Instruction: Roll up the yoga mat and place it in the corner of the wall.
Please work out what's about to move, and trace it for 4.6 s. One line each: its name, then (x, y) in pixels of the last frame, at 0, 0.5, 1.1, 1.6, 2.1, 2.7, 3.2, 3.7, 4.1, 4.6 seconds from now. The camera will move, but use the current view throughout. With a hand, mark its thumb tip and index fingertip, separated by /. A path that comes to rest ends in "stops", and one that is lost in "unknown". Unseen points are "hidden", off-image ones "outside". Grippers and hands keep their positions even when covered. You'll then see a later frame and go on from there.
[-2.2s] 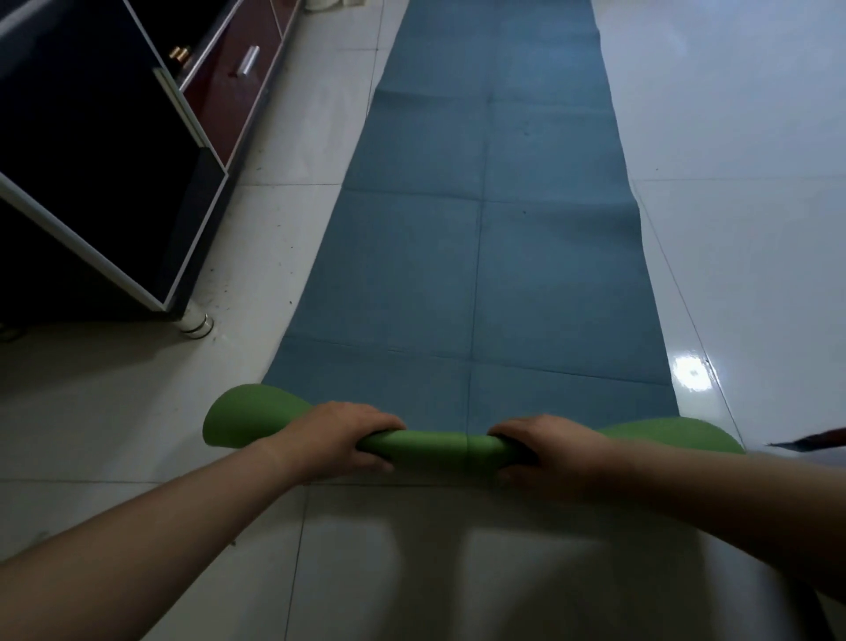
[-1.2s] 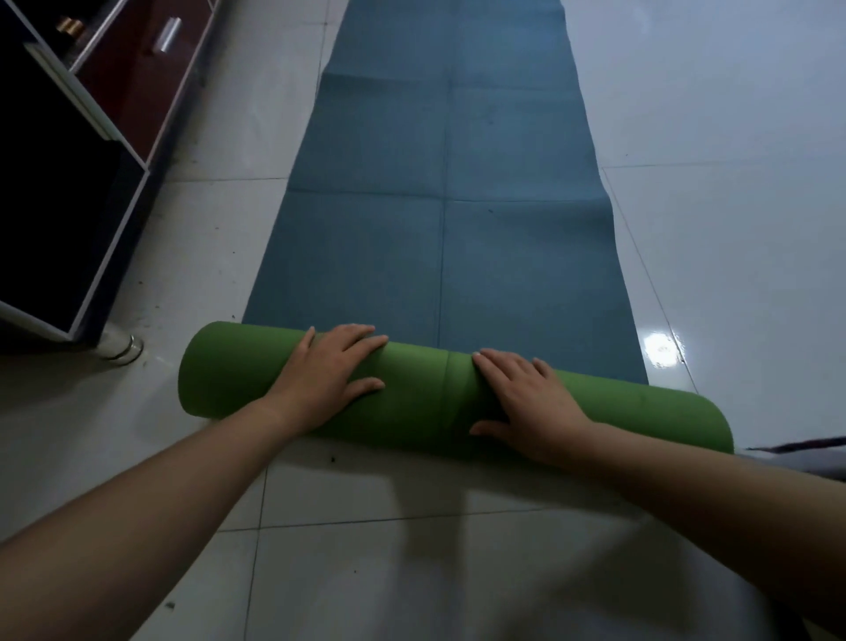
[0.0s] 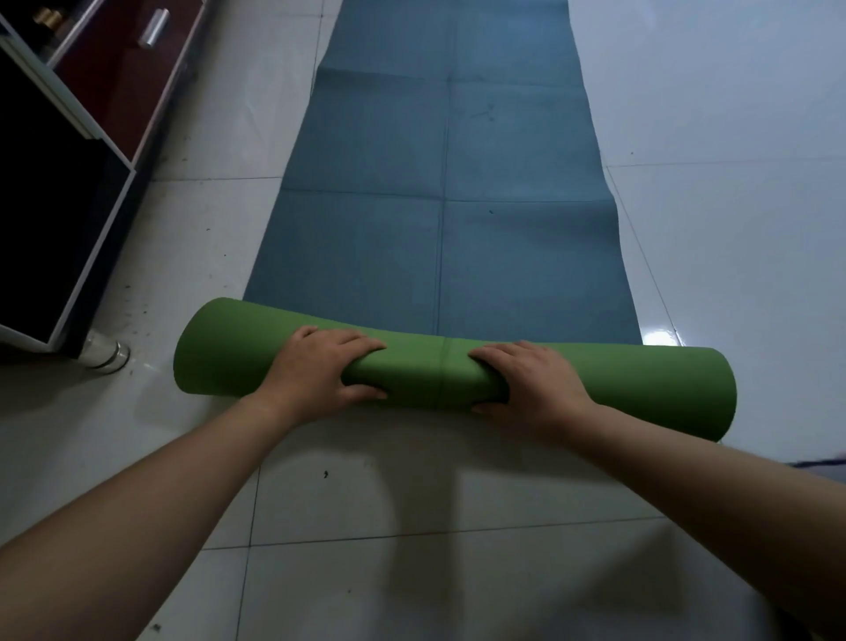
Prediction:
green and blue yoga mat: (447, 238) (438, 246) (438, 297) (436, 283) (437, 276) (443, 249) (442, 250) (436, 263) (437, 314) (440, 289)
left hand: (387, 393)/(381, 347) (366, 429)/(368, 383) (370, 472)/(379, 405) (393, 445)/(392, 376) (401, 447)/(413, 365) (395, 390)/(392, 321) (375, 407)/(381, 356) (352, 442)/(360, 403) (363, 500)/(379, 443) (393, 462)/(398, 375)
right hand: (469, 403)/(464, 342) (477, 433)/(465, 384) (483, 464)/(477, 400) (462, 460)/(470, 364) (464, 479)/(464, 374) (476, 409)/(479, 326) (477, 402)/(479, 358) (490, 453)/(480, 404) (515, 506)/(497, 453) (479, 463)/(475, 379)

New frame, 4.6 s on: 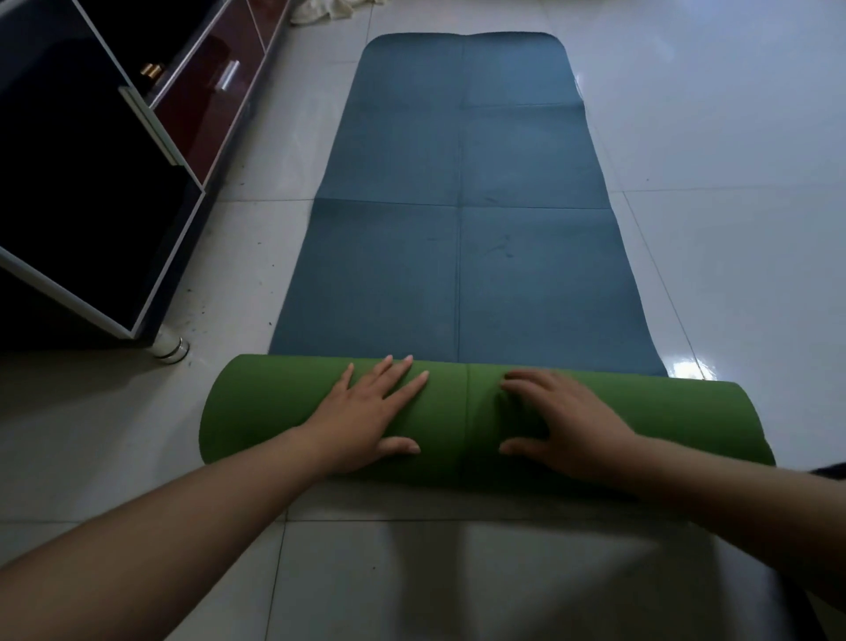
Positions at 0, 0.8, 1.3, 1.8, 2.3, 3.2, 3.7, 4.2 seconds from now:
green and blue yoga mat: (465, 291) (471, 256) (473, 250) (470, 255) (468, 318) (464, 270) (464, 256) (464, 248)
left hand: (420, 443)/(426, 367) (431, 391)/(436, 322) (419, 406)/(426, 324) (410, 413)/(416, 353) (417, 495)/(431, 423) (417, 412)/(425, 338) (424, 369)/(420, 319) (424, 376)/(418, 304)
right hand: (497, 444)/(495, 372) (497, 407)/(503, 328) (506, 410)/(500, 328) (504, 410)/(496, 348) (531, 502)/(508, 425) (497, 402)/(499, 330) (489, 398)/(492, 313) (497, 386)/(494, 304)

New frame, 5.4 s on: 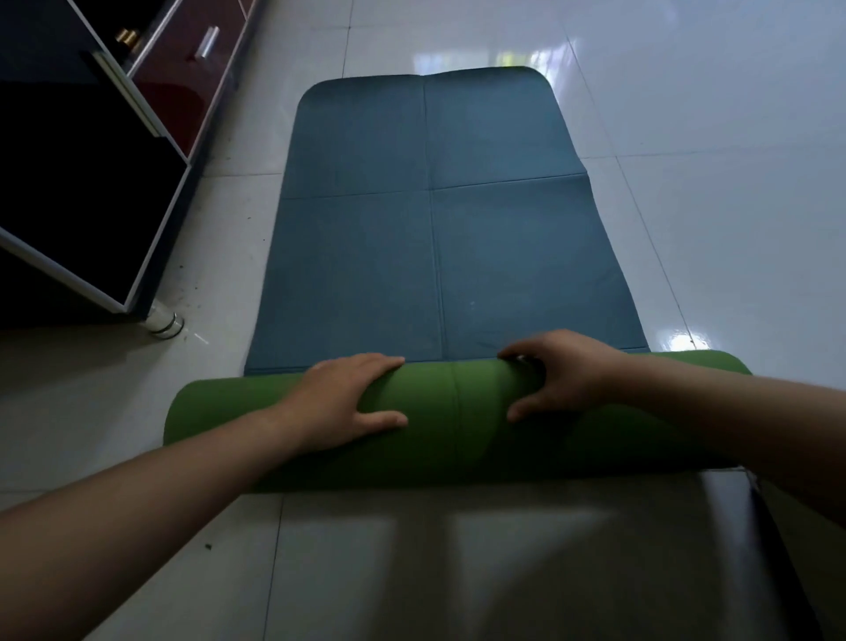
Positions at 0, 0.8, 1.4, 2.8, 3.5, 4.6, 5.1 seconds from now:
green and blue yoga mat: (443, 297) (443, 246) (441, 237) (441, 290) (434, 256) (439, 317) (439, 319)
left hand: (413, 421)/(405, 355) (408, 384)/(403, 304) (405, 368)/(402, 293) (397, 427)/(389, 323) (393, 374)/(387, 292) (373, 450)/(391, 371) (383, 381)/(382, 322)
right hand: (505, 414)/(494, 351) (470, 343)/(487, 288) (489, 378)/(475, 285) (485, 360)/(493, 298) (485, 372)/(482, 276) (506, 441)/(487, 364) (505, 338)/(519, 285)

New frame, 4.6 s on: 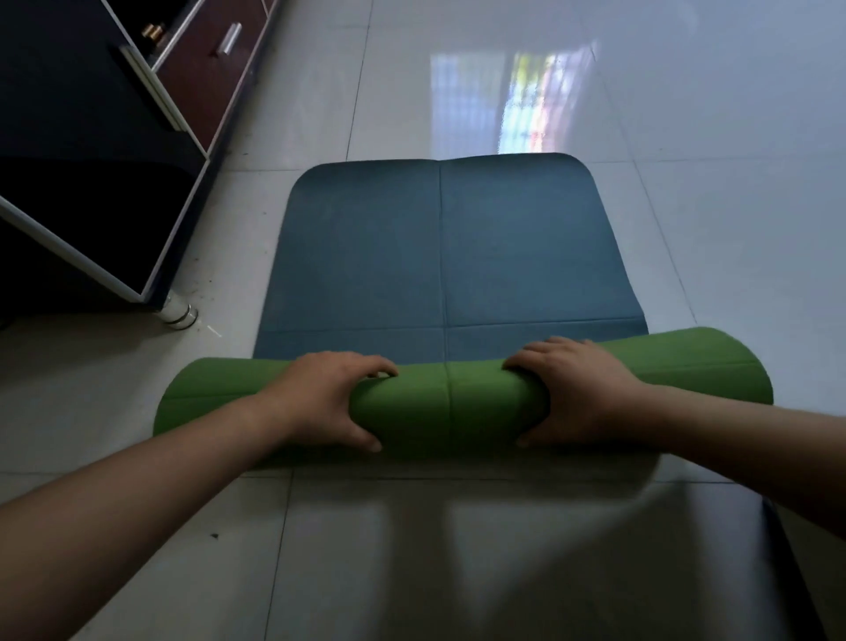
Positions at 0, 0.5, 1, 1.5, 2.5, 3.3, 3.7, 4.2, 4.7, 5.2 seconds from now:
green and blue yoga mat: (452, 317) (451, 319) (451, 296) (450, 288) (464, 370) (461, 310) (461, 291) (463, 306) (468, 384) (473, 368)
left hand: (382, 448)/(402, 369) (394, 379)/(395, 320) (398, 357)/(403, 294) (396, 377)/(405, 286) (390, 446)/(409, 356) (395, 346)/(403, 279) (399, 348)/(398, 255) (391, 365)/(391, 296) (394, 446)/(396, 357) (411, 394)/(418, 319)
right hand: (516, 444)/(498, 366) (518, 341)/(533, 288) (490, 349)/(493, 283) (503, 384)/(490, 280) (518, 454)/(499, 354) (492, 368)/(494, 276) (499, 350)/(498, 249) (506, 367)/(499, 283) (533, 445)/(508, 351) (518, 365)/(512, 298)

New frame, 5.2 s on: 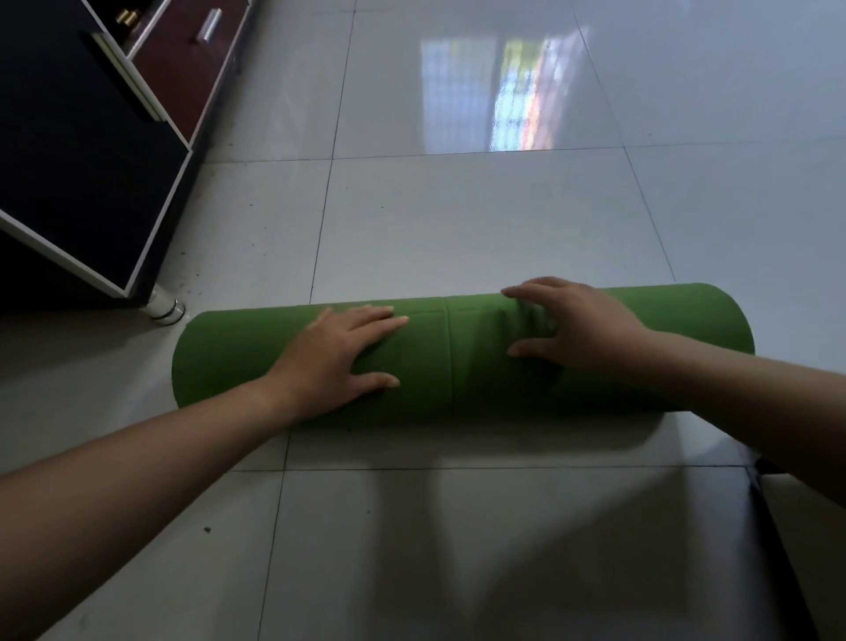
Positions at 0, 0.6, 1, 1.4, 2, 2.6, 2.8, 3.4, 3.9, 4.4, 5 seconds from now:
green and blue yoga mat: (460, 357) (458, 308) (465, 304) (465, 315) (435, 312) (316, 194) outside hidden hidden hidden hidden
left hand: (399, 384)/(404, 309) (398, 341)/(388, 264) (385, 329)/(382, 261) (319, 334)/(316, 278) (226, 327)/(205, 314) (7, 64)/outside unknown
right hand: (504, 353)/(498, 286) (453, 338)/(458, 256) (437, 350)/(427, 252) (360, 349)/(359, 264) (344, 357)/(344, 269) (221, 151)/(234, 20) unknown

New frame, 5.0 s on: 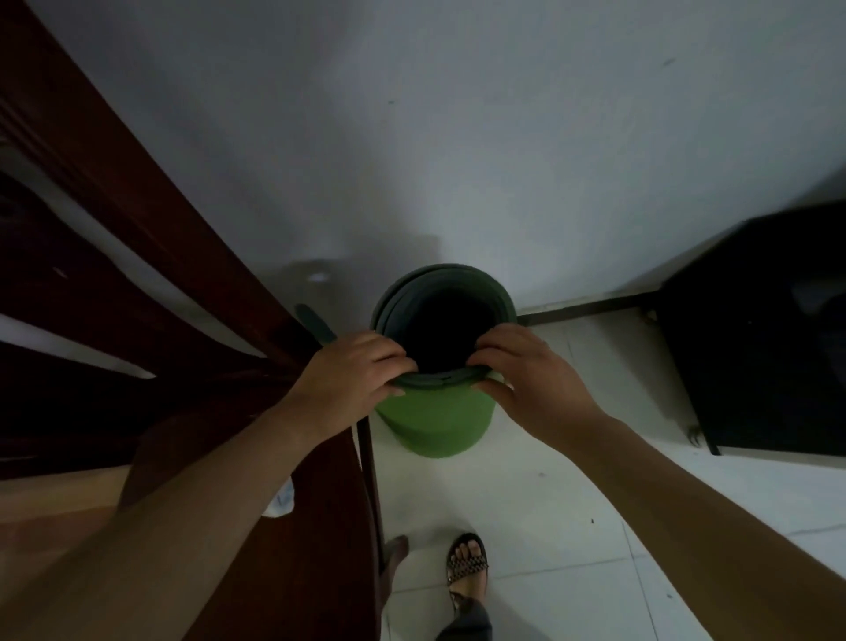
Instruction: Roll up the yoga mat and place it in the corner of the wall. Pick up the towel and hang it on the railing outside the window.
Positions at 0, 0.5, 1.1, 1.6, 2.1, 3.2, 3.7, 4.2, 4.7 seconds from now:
green and blue yoga mat: (440, 363) (413, 335) (416, 339) (416, 339) (416, 339) hidden hidden hidden hidden
left hand: (398, 394)/(409, 365) (364, 346)/(363, 301) (386, 366)/(381, 321) (521, 536)/(485, 414) unknown
right hand: (474, 381)/(470, 362) (438, 327)/(437, 292) (452, 361)/(455, 309) (603, 571)/(622, 442) unknown

